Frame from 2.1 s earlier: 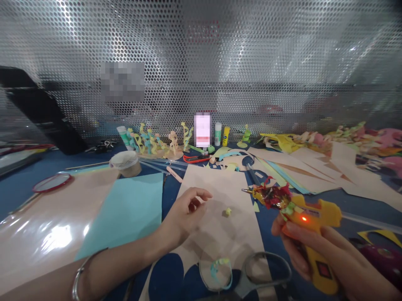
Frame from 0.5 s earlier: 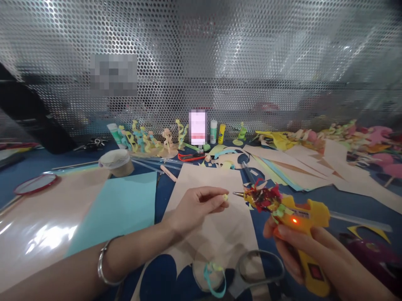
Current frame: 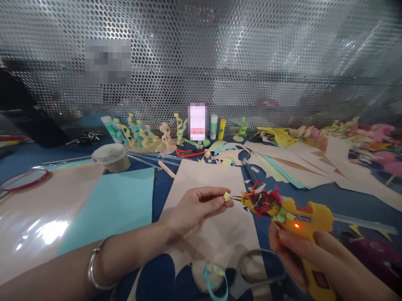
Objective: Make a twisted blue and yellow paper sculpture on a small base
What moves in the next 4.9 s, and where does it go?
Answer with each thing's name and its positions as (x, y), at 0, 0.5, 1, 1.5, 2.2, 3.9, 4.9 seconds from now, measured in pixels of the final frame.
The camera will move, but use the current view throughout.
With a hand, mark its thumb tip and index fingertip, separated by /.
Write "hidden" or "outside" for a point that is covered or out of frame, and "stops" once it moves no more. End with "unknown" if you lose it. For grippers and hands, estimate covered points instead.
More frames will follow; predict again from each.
yellow hot glue gun: (298, 226) (298, 226) (297, 225) (297, 225) (297, 225) (294, 212) hidden
small yellow paper star: (227, 196) (227, 198) (227, 197) (226, 198) (226, 197) (226, 196) (247, 210)
left hand: (229, 200)/(230, 192) (228, 200)/(229, 193) (227, 200)/(229, 192) (227, 200)/(229, 192) (227, 200)/(229, 192) (224, 197)/(226, 190) (242, 210)/(242, 193)
right hand: (277, 229)/(274, 256) (276, 229)/(280, 261) (275, 228)/(288, 268) (273, 228)/(292, 271) (274, 229)/(292, 272) (290, 227)/(287, 204) (249, 219)/(245, 202)

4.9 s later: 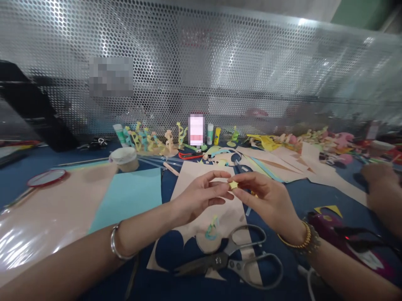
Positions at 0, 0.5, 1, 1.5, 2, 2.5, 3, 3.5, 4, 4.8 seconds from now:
small yellow paper star: (234, 185) (244, 192) (247, 197) (241, 201) (240, 201) (239, 202) (239, 202) (238, 203) (237, 204) (219, 186)
twisted blue and yellow paper sculpture on round base: (211, 231) (212, 233) (222, 224) (226, 213) (227, 213) (231, 213) (232, 213) (232, 214) (229, 215) (219, 217)
left hand: (230, 184)/(231, 177) (215, 224)/(220, 216) (233, 209)/(232, 202) (229, 205)/(232, 197) (231, 207)/(233, 200) (232, 209)/(232, 203) (233, 209)/(232, 202) (233, 210)/(232, 204) (233, 212)/(233, 207) (219, 192)/(215, 185)
right hand: (235, 191)/(233, 182) (243, 200)/(244, 189) (245, 205)/(245, 192) (245, 207)/(243, 200) (244, 207)/(243, 200) (243, 209)/(243, 202) (243, 209)/(242, 202) (242, 209)/(240, 205) (241, 210)/(239, 208) (228, 220)/(221, 220)

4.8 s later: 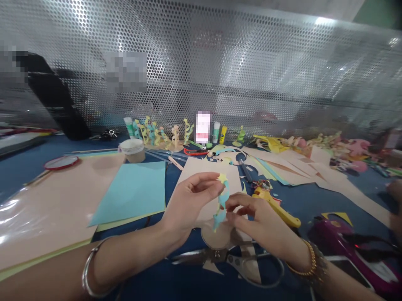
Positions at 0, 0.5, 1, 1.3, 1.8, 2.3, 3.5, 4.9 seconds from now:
small yellow paper star: (222, 178) (224, 180) (224, 182) (224, 183) (224, 184) (222, 184) (227, 177) (234, 170)
twisted blue and yellow paper sculpture on round base: (220, 211) (221, 214) (222, 214) (222, 214) (222, 216) (222, 215) (225, 211) (231, 198)
left hand: (223, 184)/(219, 178) (225, 185)/(219, 179) (226, 185)/(226, 179) (227, 187)/(223, 186) (230, 190)/(224, 186) (228, 187)/(223, 190) (226, 203)/(222, 194) (227, 216)/(227, 210)
right hand: (229, 214)/(223, 213) (218, 233)/(217, 232) (219, 233)/(221, 237) (218, 231)/(218, 234) (220, 233)/(218, 234) (219, 233)/(217, 235) (224, 228)/(222, 230) (228, 220)/(226, 222)

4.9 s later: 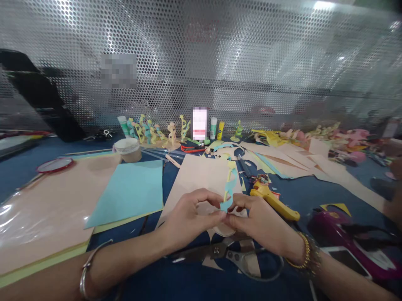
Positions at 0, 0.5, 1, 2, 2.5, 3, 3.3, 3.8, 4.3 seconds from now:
small yellow paper star: (231, 166) (227, 168) (224, 175) (231, 168) (227, 173) (232, 190) (227, 195) (223, 175) (219, 175)
twisted blue and yellow paper sculpture on round base: (228, 195) (226, 199) (222, 205) (227, 196) (222, 198) (225, 207) (224, 212) (221, 198) (218, 200)
left hand: (224, 213)/(224, 206) (226, 209)/(226, 205) (221, 194)/(221, 188) (214, 194)/(213, 198) (202, 186)/(207, 189) (201, 195)/(209, 194) (222, 227)/(218, 215) (223, 216)/(216, 220) (220, 216)/(214, 214)
right hand: (225, 217)/(223, 219) (225, 220)/(224, 220) (223, 222)/(220, 223) (225, 207)/(224, 211) (224, 210)/(220, 217) (227, 210)/(224, 212) (242, 207)/(236, 201) (276, 253)/(267, 248) (270, 276)/(261, 275)

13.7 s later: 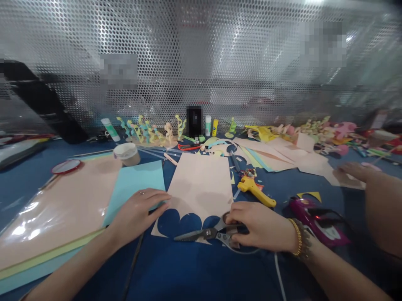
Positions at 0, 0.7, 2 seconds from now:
gray-handled scissors: (217, 234) (264, 231) (260, 182)
left hand: (167, 205)/(172, 199) (165, 221)/(175, 207) (153, 213)/(161, 201)
right hand: (235, 235)/(229, 228) (288, 238)/(276, 230) (262, 186)/(261, 184)

